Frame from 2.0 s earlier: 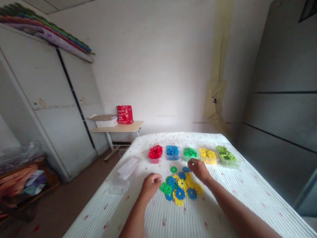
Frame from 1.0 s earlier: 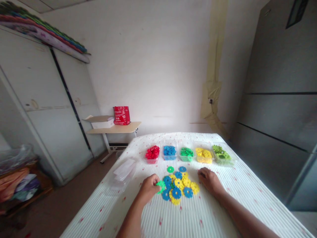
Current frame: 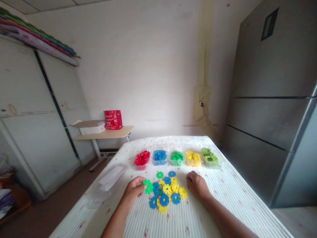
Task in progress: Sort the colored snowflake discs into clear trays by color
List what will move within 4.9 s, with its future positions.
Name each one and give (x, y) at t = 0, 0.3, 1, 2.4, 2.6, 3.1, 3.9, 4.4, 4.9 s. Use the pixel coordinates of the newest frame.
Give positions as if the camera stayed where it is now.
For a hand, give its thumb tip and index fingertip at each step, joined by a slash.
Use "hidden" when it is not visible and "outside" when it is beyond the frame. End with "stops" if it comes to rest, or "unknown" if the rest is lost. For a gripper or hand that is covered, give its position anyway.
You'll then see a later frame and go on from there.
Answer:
bunch of green snowflake discs: (148, 186) (166, 156) hidden hidden hidden hidden hidden hidden hidden
bunch of yellow snowflake discs: (175, 187) (175, 187) (175, 187) (175, 187) (176, 187) (177, 188) (187, 172) (195, 164) hidden
left hand: (147, 185)/(146, 184) (165, 154)/(164, 152) (148, 184)/(149, 182) (144, 186)/(145, 184) (143, 185)/(145, 184) (144, 187)/(145, 184) (144, 186)/(145, 184) (144, 186)/(146, 184) (154, 187)/(155, 182)
right hand: (191, 179)/(187, 183) (190, 180)/(187, 183) (191, 181)/(186, 183) (181, 187)/(173, 182) (182, 189)/(172, 183) (182, 193)/(174, 187) (187, 170)/(192, 170) (194, 167)/(191, 164) (187, 181)/(184, 184)

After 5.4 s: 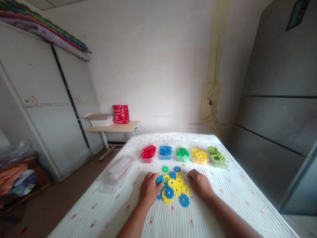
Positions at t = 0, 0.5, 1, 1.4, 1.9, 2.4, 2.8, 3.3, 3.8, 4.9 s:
blue snowflake disc: (160, 180) (156, 186) hidden hidden hidden hidden (155, 182) hidden hidden hidden
blue snowflake disc: (159, 196) (159, 196) (158, 196) (159, 197) (158, 199) (157, 200) (155, 186) hidden hidden hidden
left hand: (159, 184)/(160, 178) (155, 188)/(158, 183) (155, 197)/(159, 191) (155, 196)/(159, 190) (156, 201)/(160, 192) (154, 200)/(157, 195) (154, 183)/(154, 180) unknown

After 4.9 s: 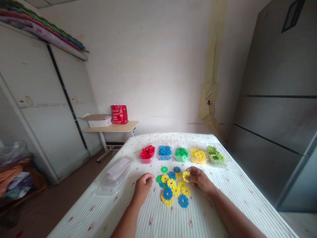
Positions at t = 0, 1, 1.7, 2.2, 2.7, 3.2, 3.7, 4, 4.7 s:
bunch of yellow snowflake discs: (187, 177) (187, 188) (200, 154) hidden hidden hidden hidden hidden hidden
blue snowflake disc: (168, 194) (168, 194) (168, 194) (168, 194) (168, 193) (167, 190) (162, 185) (164, 184) hidden
left hand: (151, 180)/(154, 179) (152, 179)/(154, 179) (152, 179)/(154, 179) (154, 182)/(156, 182) (167, 201)/(164, 194) (164, 196)/(165, 190) (159, 191)/(161, 189) (163, 186)/(166, 186) (181, 203)/(184, 194)
right hand: (186, 178)/(187, 174) (193, 196)/(185, 187) (198, 159)/(200, 156) (194, 177)/(191, 179) (190, 180)/(188, 184) stops

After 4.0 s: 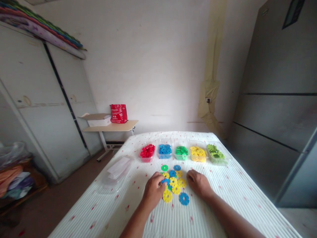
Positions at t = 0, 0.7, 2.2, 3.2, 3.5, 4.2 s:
yellow snowflake disc: hidden hidden (172, 182) (181, 174) hidden hidden
left hand: (164, 184)/(167, 184) (182, 201)/(185, 192) (150, 175)/(154, 175) stops
right hand: (191, 178)/(188, 181) (190, 177)/(189, 181) (191, 177)/(186, 178) (179, 174)/(175, 172) (173, 174)/(170, 171) (180, 164)/(178, 162)

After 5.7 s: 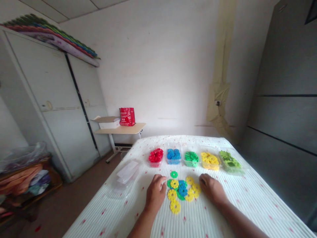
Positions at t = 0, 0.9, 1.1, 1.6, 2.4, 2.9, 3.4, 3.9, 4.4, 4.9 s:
bunch of yellow snowflake discs: (174, 184) (173, 184) (172, 186) (169, 196) (169, 197) (172, 196) (181, 196) (205, 161) hidden hidden
left hand: (162, 184)/(167, 180) (170, 187)/(174, 178) (169, 187)/(173, 183) (167, 195)/(170, 192) (164, 199)/(166, 194) (169, 196)/(168, 193) (178, 196)/(175, 193) (176, 193)/(174, 195) (174, 211)/(176, 207) (172, 213)/(177, 207)
right hand: (204, 181)/(202, 185) (202, 180)/(201, 184) (202, 180)/(201, 184) (202, 180)/(201, 184) (202, 180)/(201, 184) (203, 180)/(201, 184) (181, 194)/(184, 194) (206, 162)/(206, 162) (205, 179)/(202, 180) (199, 187)/(197, 184)

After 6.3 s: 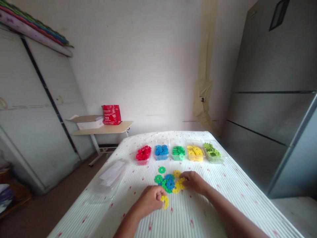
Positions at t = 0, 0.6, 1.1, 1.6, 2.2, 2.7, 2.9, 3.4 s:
bunch of yellow snowflake discs: (181, 183) (181, 182) (193, 162) (198, 157) hidden hidden hidden hidden
left hand: (159, 205)/(165, 199) (159, 205)/(165, 198) (159, 205)/(165, 198) (159, 204)/(165, 198) (161, 204)/(164, 197) (153, 183)/(155, 182) (154, 179)/(153, 173) (155, 183)/(155, 179)
right hand: (187, 184)/(179, 180) (186, 185)/(180, 179) (195, 166)/(195, 163) (199, 159)/(196, 159) (188, 175)/(184, 176) stops

